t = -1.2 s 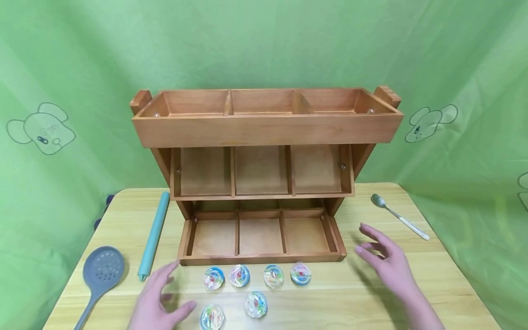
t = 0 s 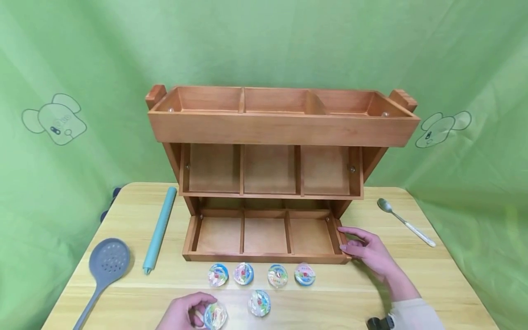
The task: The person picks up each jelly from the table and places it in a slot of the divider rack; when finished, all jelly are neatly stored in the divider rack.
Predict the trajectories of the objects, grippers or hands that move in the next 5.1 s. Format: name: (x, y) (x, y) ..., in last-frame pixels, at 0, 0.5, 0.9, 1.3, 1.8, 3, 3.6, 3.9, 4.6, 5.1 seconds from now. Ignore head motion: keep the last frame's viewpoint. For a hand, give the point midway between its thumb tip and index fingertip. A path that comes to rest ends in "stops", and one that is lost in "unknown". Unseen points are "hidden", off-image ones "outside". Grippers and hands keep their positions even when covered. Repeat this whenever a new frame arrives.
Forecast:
yellow jelly cup: (215, 315) (213, 311) (215, 265) (221, 239) (227, 228) (231, 221) stops
left hand: (230, 314) (227, 308) (229, 267) (236, 241) (242, 227) (245, 221) (233, 243) (228, 269) (235, 275) (235, 278)

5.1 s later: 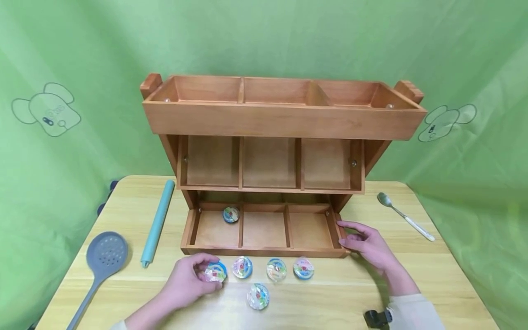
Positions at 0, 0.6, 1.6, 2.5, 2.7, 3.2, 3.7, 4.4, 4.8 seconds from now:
pink and blue jelly cup: (215, 272) (218, 234) (228, 233) stops
pink and blue jelly cup: (242, 268) (242, 268) (242, 268) (242, 268) (242, 268) (242, 268) (242, 267) (244, 266) (258, 237)
left hand: (234, 272) (235, 235) (246, 232) (240, 227) (239, 232) (253, 265) (261, 267) (262, 267) (276, 239)

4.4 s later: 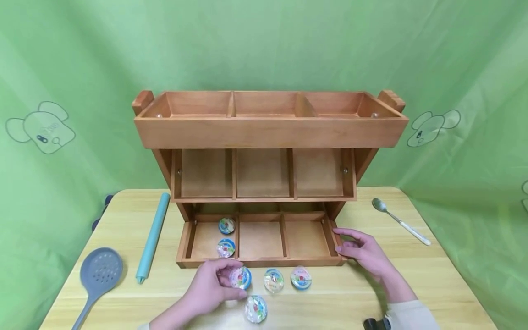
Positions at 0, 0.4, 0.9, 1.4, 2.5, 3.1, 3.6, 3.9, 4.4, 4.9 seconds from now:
pink and blue jelly cup: (240, 278) (254, 248) (265, 231) (271, 228) stops
green and blue jelly cup: (256, 309) (256, 309) (256, 309) (256, 309) (256, 309) (256, 309) (254, 309) (255, 309) (261, 279) (265, 242)
left hand: (258, 278) (271, 249) (282, 231) (288, 228) (285, 222) (278, 285) (272, 310) (274, 312) (279, 280) (285, 242)

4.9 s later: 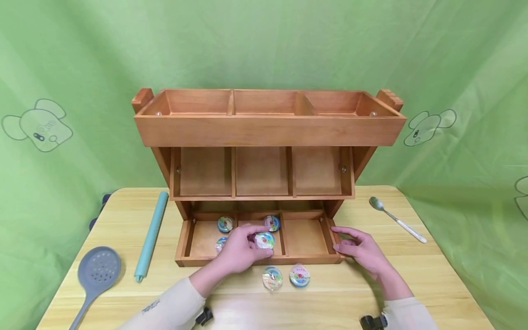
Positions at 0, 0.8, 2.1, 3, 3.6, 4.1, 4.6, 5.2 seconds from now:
green and blue jelly cup: (264, 240) (273, 243) stops
yellow jelly cup: (272, 278) (272, 278) (272, 278) (272, 277) (297, 250) (311, 229) (314, 222) (315, 221)
left hand: (284, 240) (291, 242) (286, 270) (289, 277) (313, 250) (327, 229) (330, 222) (331, 223)

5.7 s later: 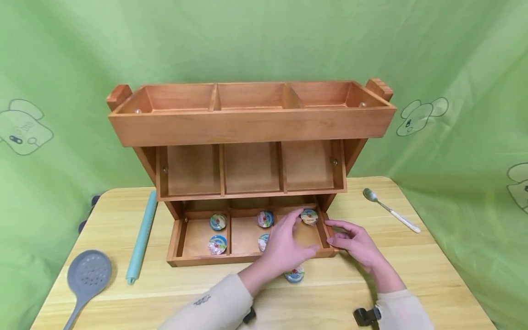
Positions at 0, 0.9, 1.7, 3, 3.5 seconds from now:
pink and blue jelly cup: (295, 274) (295, 274) (298, 276) (314, 235) (314, 237)
left hand: (323, 227) (309, 271) (316, 277) (331, 233) (330, 236)

